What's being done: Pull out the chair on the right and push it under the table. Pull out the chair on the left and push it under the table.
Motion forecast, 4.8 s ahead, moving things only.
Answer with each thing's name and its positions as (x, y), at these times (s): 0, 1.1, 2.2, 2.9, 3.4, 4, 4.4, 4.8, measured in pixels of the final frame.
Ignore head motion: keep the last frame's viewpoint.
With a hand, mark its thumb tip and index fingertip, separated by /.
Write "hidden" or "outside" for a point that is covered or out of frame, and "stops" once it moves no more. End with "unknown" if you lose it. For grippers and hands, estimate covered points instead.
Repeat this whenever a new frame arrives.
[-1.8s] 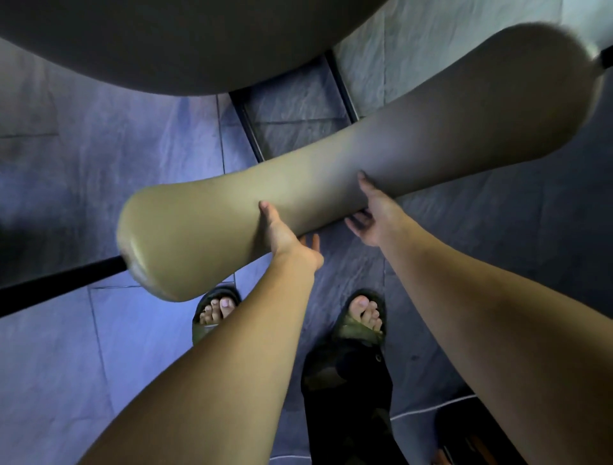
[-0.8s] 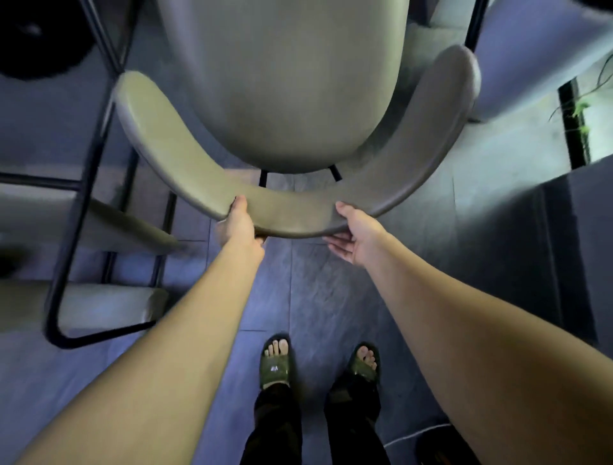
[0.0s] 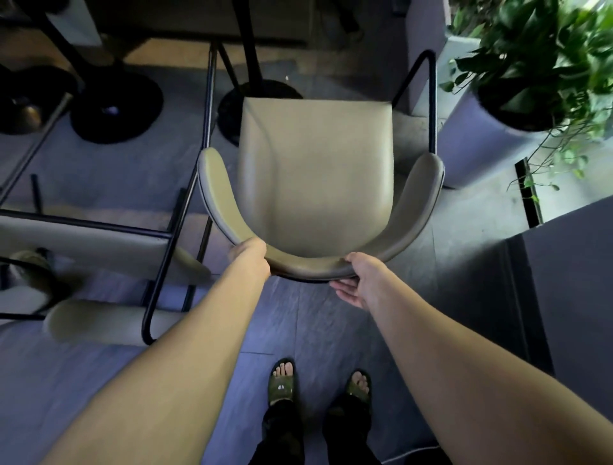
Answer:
beige padded chair with black metal frame: (316, 192) (315, 170) (321, 173) stops
beige padded chair with black metal frame: (105, 259) (105, 259) (105, 259) (105, 259) (105, 259) (117, 312) (72, 273) (40, 221)
left hand: (264, 242)/(260, 243) (274, 192)/(263, 196) (4, 272)/(9, 283) (95, 318)/(104, 330) (116, 319)/(123, 336) (116, 322)/(118, 335) (70, 302)/(74, 315) (27, 263)/(41, 273)
right hand: (339, 262)/(338, 271) (348, 207)/(342, 215) (52, 274)/(53, 290) (142, 325)/(136, 336) (162, 331)/(149, 354) (164, 332)/(163, 342) (131, 310)/(129, 323) (106, 272)/(120, 286)

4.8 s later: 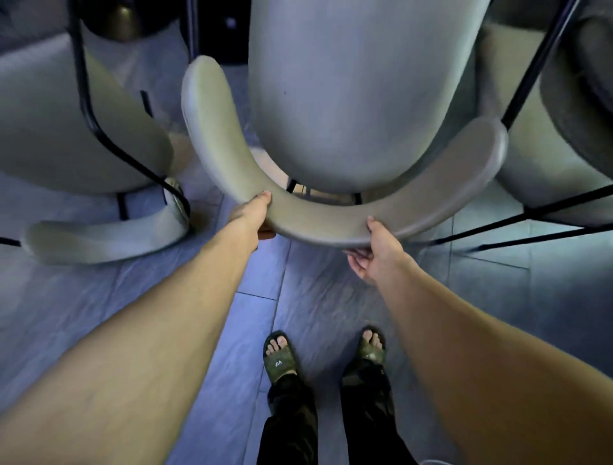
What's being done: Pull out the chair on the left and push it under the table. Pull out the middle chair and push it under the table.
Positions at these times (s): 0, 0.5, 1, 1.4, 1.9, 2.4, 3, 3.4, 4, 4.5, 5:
beige padded chair with black metal frame: (350, 129) (350, 88) (352, 77) (353, 69) (354, 81) (363, 92) stops
beige padded chair with black metal frame: (81, 144) (81, 144) (81, 144) (81, 144) (81, 144) (81, 144) (81, 144) (81, 144) (124, 214) (57, 157) outside
left hand: (272, 190)/(269, 206) (263, 139)/(258, 140) (285, 71)/(271, 81) (292, 33)/(276, 47) (302, 19)/(281, 48) (13, 12)/(35, 34) (20, 201)/(38, 213) (86, 236)/(99, 255) (96, 238)/(114, 247) (17, 209)/(43, 223) outside
right hand: (364, 216)/(357, 236) (381, 178)/(368, 194) (407, 113)/(387, 128) (415, 66)/(405, 79) (424, 45)/(410, 86) outside/(101, 62) (72, 183)/(81, 205) (143, 224)/(140, 238) (159, 228)/(159, 237) (103, 203)/(107, 214) (23, 146)/(21, 157)

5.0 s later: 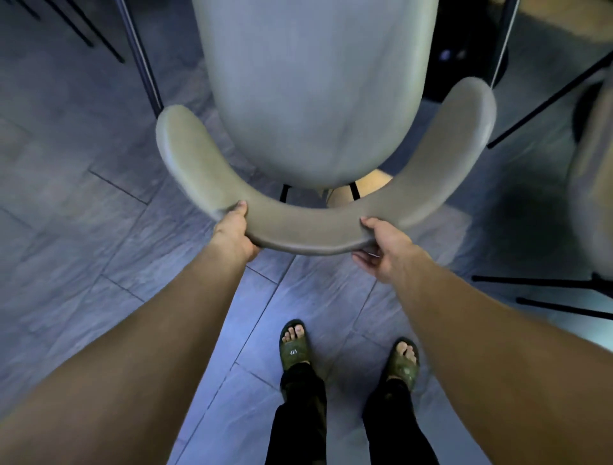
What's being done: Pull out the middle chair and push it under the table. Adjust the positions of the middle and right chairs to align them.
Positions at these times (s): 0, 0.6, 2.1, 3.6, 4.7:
beige padded chair with black metal frame: (321, 129) (358, 108) (471, 65) (484, 27) (480, 30)
left hand: (252, 198)/(250, 209) (243, 180)/(236, 192) (382, 8)/(354, 48) outside/(425, 4) outside
right hand: (359, 218)/(362, 235) (393, 235)/(401, 250) (557, 101)/(532, 153) (606, 16)/(572, 63) outside

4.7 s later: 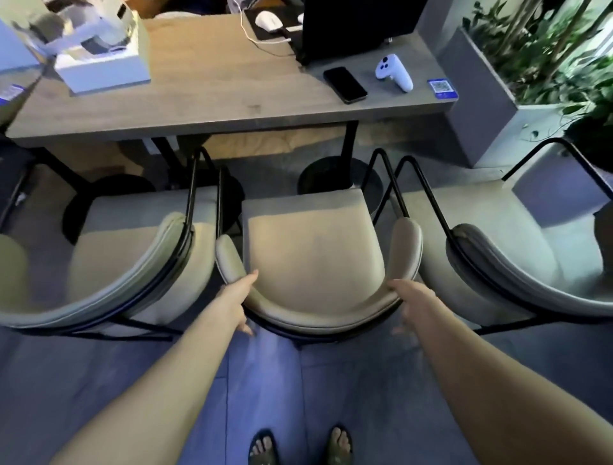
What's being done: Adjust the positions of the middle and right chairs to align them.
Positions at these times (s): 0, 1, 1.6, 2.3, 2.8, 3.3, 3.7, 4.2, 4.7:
beige padded chair with black metal frame: (493, 249) (493, 249) (493, 249) (493, 249) (493, 249) (493, 249) (493, 249) (493, 249) (480, 254)
beige padded chair with black metal frame: (316, 264) (297, 245) (292, 247) (293, 246) (289, 248) (285, 242) stops
left hand: (265, 268)/(243, 287) (235, 259)/(231, 263) (230, 256)/(223, 263) (227, 258)/(224, 264) (221, 259)/(219, 263) (228, 242)/(211, 261) (288, 202)/(286, 214) (538, 250)/(523, 258) (533, 263)/(505, 273)
right hand: (382, 282)/(401, 290) (350, 264)/(361, 270) (341, 266)/(361, 263) (338, 263)/(361, 260) (330, 266)/(355, 263) (342, 251)/(361, 261) (491, 222)/(492, 232) outside outside

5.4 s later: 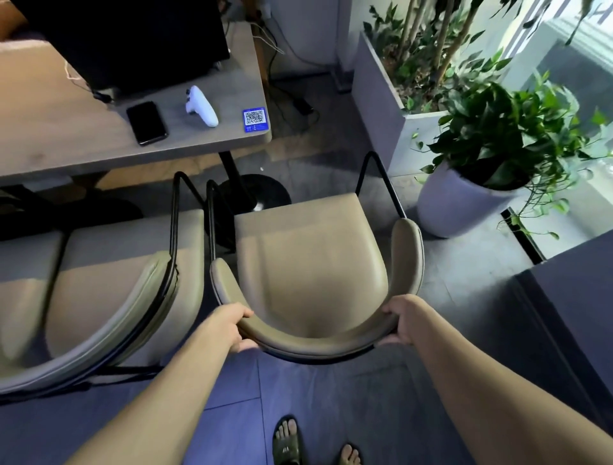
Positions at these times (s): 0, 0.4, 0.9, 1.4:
beige padded chair with black metal frame: (311, 273) (289, 260) stops
left hand: (257, 318)/(256, 320) (224, 295)/(221, 296) (218, 303)/(214, 304) (213, 300)/(211, 299)
right hand: (379, 319)/(382, 329) (343, 290)/(339, 288) (327, 305)/(342, 305) (321, 294)/(337, 304)

